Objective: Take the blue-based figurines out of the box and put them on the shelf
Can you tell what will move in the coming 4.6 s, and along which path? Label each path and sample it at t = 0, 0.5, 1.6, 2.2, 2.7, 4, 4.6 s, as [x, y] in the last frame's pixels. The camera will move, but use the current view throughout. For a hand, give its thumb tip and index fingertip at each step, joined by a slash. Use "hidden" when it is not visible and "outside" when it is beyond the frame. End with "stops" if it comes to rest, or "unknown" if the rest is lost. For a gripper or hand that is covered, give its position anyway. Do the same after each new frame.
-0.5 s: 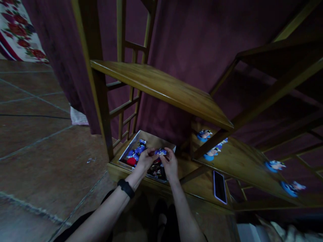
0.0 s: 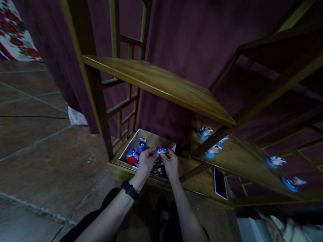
left hand: [160, 153]/[158, 149] [157, 153]/[155, 148] [161, 154]/[159, 150] [161, 152]/[161, 147] [160, 153]/[160, 149] [161, 156]/[160, 153] [157, 161]/[164, 154]

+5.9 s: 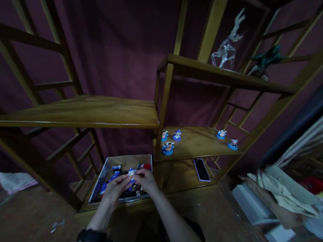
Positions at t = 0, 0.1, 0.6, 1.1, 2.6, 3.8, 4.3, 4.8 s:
small white figurine with purple-blue base: [131, 175] [133, 176] [143, 199] [161, 218] [177, 207] [137, 223] [138, 214] [136, 217]
left hand: [132, 180]/[131, 176] [132, 181]/[131, 177] [141, 206]/[139, 198] [158, 227]/[155, 216] [171, 218]/[166, 201] [140, 233]/[139, 222] [140, 220]/[140, 214] [138, 222]/[135, 217]
right hand: [133, 176]/[135, 175] [132, 178]/[135, 177] [144, 202]/[143, 198] [162, 225]/[160, 219] [189, 221]/[178, 208] [139, 230]/[138, 221] [140, 219]/[139, 212] [139, 222]/[139, 213]

